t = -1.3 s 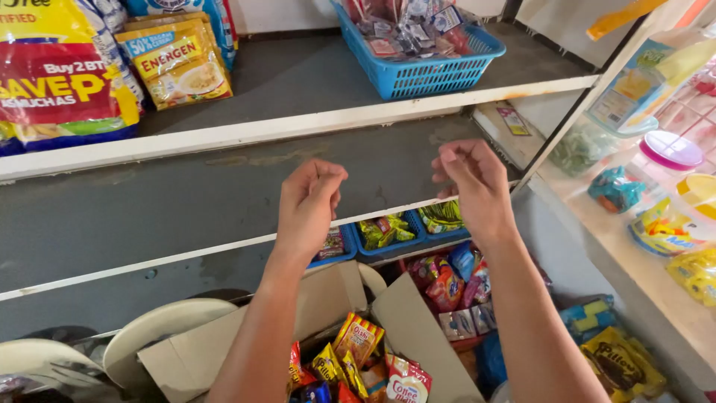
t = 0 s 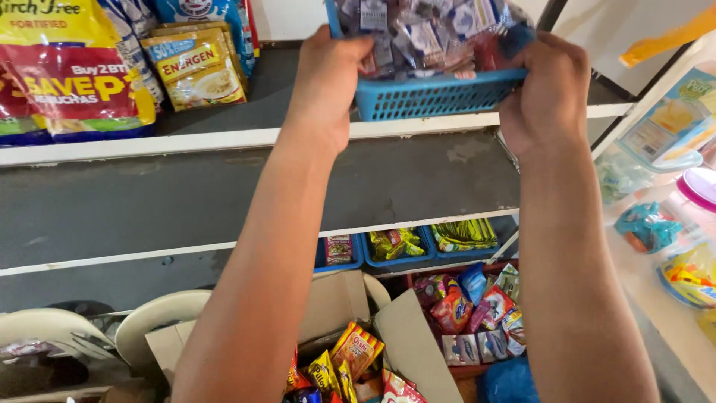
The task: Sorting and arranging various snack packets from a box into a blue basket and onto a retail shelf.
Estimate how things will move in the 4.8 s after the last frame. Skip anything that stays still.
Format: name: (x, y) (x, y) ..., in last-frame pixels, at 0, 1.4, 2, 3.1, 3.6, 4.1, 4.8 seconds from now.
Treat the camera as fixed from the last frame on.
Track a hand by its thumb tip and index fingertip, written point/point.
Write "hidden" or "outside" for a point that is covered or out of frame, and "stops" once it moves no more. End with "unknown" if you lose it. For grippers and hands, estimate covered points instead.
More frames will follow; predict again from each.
blue plastic basket with red packets: (431, 62) outside (276, 396) outside stops
bunch of red and dark spice sachets: (447, 31) outside (304, 396) (292, 385) (303, 385) (306, 397) (299, 390)
left hand: (369, 41)/(374, 29) (100, 394)/(149, 378) outside (232, 392)/(217, 381) outside/(283, 369) (291, 372)/(293, 370) (281, 387)/(280, 374)
right hand: (522, 55)/(521, 32) (340, 369)/(322, 338) (322, 350)/(316, 343) outside/(292, 355) (318, 392)/(308, 358) (317, 372)/(319, 359) (307, 342)/(308, 324)

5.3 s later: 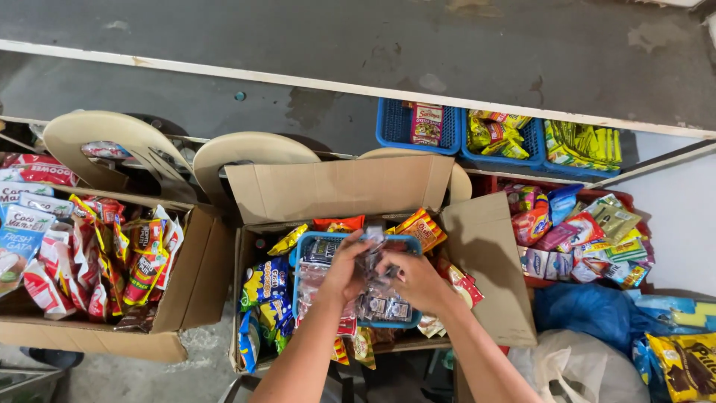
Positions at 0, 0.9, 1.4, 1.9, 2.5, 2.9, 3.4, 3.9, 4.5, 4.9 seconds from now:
bunch of red and dark spice sachets: (383, 280) (377, 271) (378, 270) (378, 267) (377, 269) (388, 267) (408, 256) (434, 248) (508, 207) outside
long strip of peppercorn sachets: hidden hidden hidden hidden hidden hidden hidden hidden (374, 203) (360, 1)
left hand: (364, 236)/(364, 232) (385, 292)/(380, 289) (377, 282)/(365, 290) (376, 262)/(368, 282) (378, 270)/(373, 292) (395, 273)/(380, 285) (423, 265)/(398, 268) (451, 262)/(418, 256) (527, 245)/(449, 208) outside
right hand: (389, 282)/(384, 269) (389, 280)/(379, 238) (399, 266)/(383, 246) (388, 263)/(382, 244) (384, 277)/(384, 260) (404, 276)/(392, 266) (423, 270)/(418, 259) (451, 270)/(442, 239) (534, 252)/(551, 189) outside

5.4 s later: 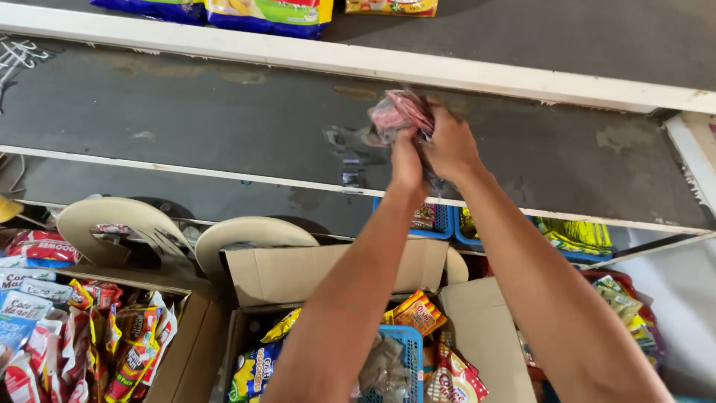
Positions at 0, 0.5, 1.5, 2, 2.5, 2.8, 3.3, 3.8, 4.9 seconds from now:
bunch of red and dark spice sachets: (397, 121) (399, 136) (420, 148) stops
long strip of peppercorn sachets: (349, 157) (334, 178) stops
bunch of tan spice sachets: (384, 367) (384, 367) (384, 367) (390, 352) (385, 370) (385, 366) (402, 350) (440, 228) (385, 151)
left hand: (410, 126)/(426, 120) (399, 127)/(342, 114) outside/(396, 393) outside outside/(388, 394) outside/(384, 393) (402, 371)/(397, 362) (371, 218)/(366, 213) (350, 224)/(349, 213)
right hand: (415, 135)/(423, 101) (436, 152)/(452, 122) (393, 371)/(377, 348) (407, 379)/(372, 357) (398, 378)/(380, 367) (393, 370)/(383, 359) (416, 346)/(402, 322) (427, 249)/(430, 221) (447, 202)/(460, 170)

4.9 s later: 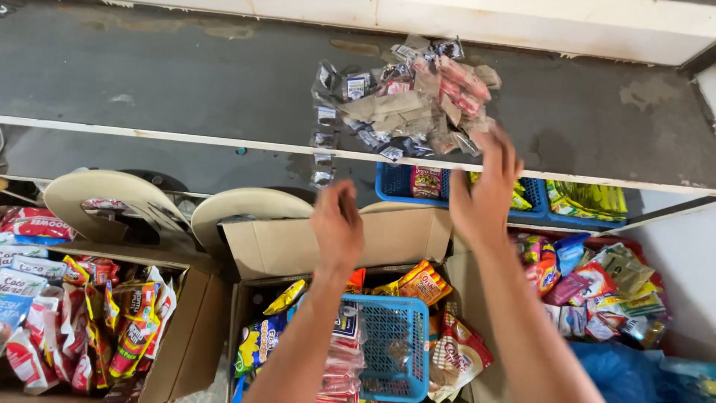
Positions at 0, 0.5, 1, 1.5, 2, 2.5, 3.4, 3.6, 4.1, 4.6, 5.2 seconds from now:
long strip of peppercorn sachets: (324, 129) (324, 129) (324, 129) (324, 129) (324, 129) (324, 129) (324, 129) (324, 129) (293, 145) (194, 218) (75, 297)
small brown spice sachet: (399, 353) hidden hidden hidden hidden hidden (519, 146) (502, 145) stops
left hand: (350, 195)/(350, 183) (425, 297)/(420, 266) (390, 303)/(391, 309) (373, 322)/(383, 322) (383, 335)/(391, 335) (392, 323)/(402, 328) (491, 177)/(493, 155) (358, 177)/(357, 167) (313, 182)/(307, 159) (269, 284)/(288, 251) (203, 306)/(232, 315)
right hand: (459, 169)/(476, 132) (466, 276)/(412, 273) (396, 337)/(389, 332) (389, 340)/(392, 324) (387, 360)/(387, 335) (397, 324)/(400, 322) (531, 156)/(530, 149) (438, 168)/(441, 159) (297, 168)/(308, 163) (289, 174)/(305, 189) (267, 220)/(291, 178)

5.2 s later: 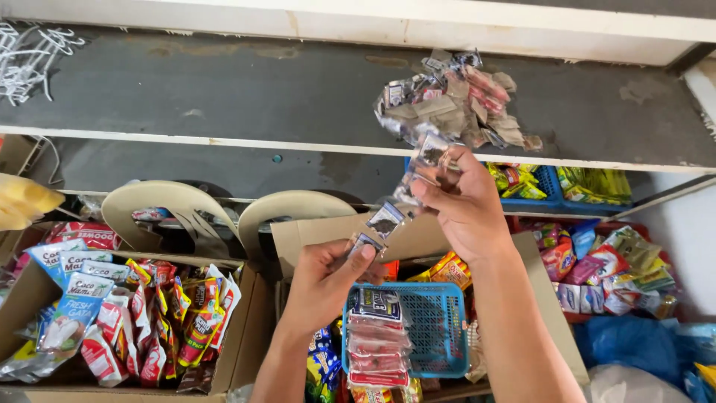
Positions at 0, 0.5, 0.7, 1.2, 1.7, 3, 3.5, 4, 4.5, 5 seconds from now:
long strip of peppercorn sachets: (401, 201) (398, 220) (400, 226) (411, 228) (420, 209) (396, 183) (422, 124) (422, 143) (430, 122) (400, 133)
left hand: (369, 250)/(381, 260) (376, 278)/(382, 211) (405, 272)/(399, 221) (416, 212)/(425, 206) (421, 199)/(430, 191) (389, 201)/(382, 191) (423, 130)/(411, 125) (407, 113)/(402, 108) (414, 107)/(385, 104) (413, 117)/(367, 115)
right hand: (419, 183)/(428, 156) (408, 222)/(418, 210) (416, 224)/(410, 216) (440, 230)/(422, 222) (424, 255)/(425, 250) (418, 173)/(397, 160) (449, 141)/(441, 147) (434, 186)/(432, 170) (428, 166)/(434, 159) (428, 170)/(431, 156)

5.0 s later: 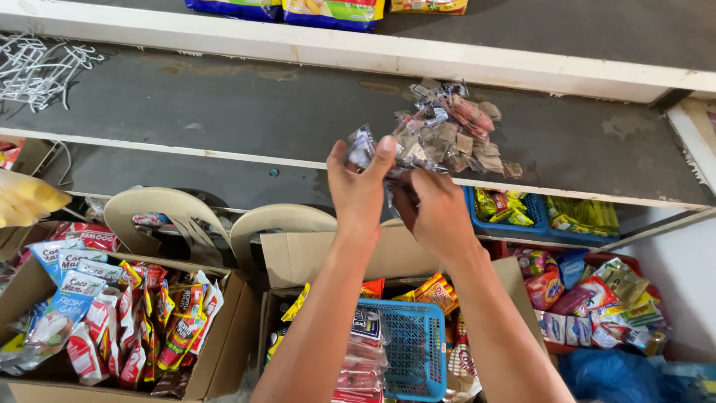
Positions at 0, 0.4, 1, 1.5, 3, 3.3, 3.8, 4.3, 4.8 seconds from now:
long strip of peppercorn sachets: (369, 157) (350, 154) (335, 160) (384, 175) (346, 167) (383, 177) (382, 185) (385, 202) (391, 193)
left hand: (385, 144)/(348, 140) (357, 139)/(368, 137) (344, 149)/(352, 152) (413, 192)/(397, 167) (364, 183)/(363, 157) (398, 190)/(401, 172) (401, 197)/(401, 173) (378, 167)/(391, 166) (400, 200)/(399, 153)
right hand: (400, 193)/(402, 180) (399, 212)/(402, 191) (403, 190)/(384, 168) (395, 172)/(397, 154) (408, 221)/(409, 209) (423, 191)/(414, 170) (439, 212)/(420, 153) (418, 190)/(417, 163) (416, 191)/(412, 179)

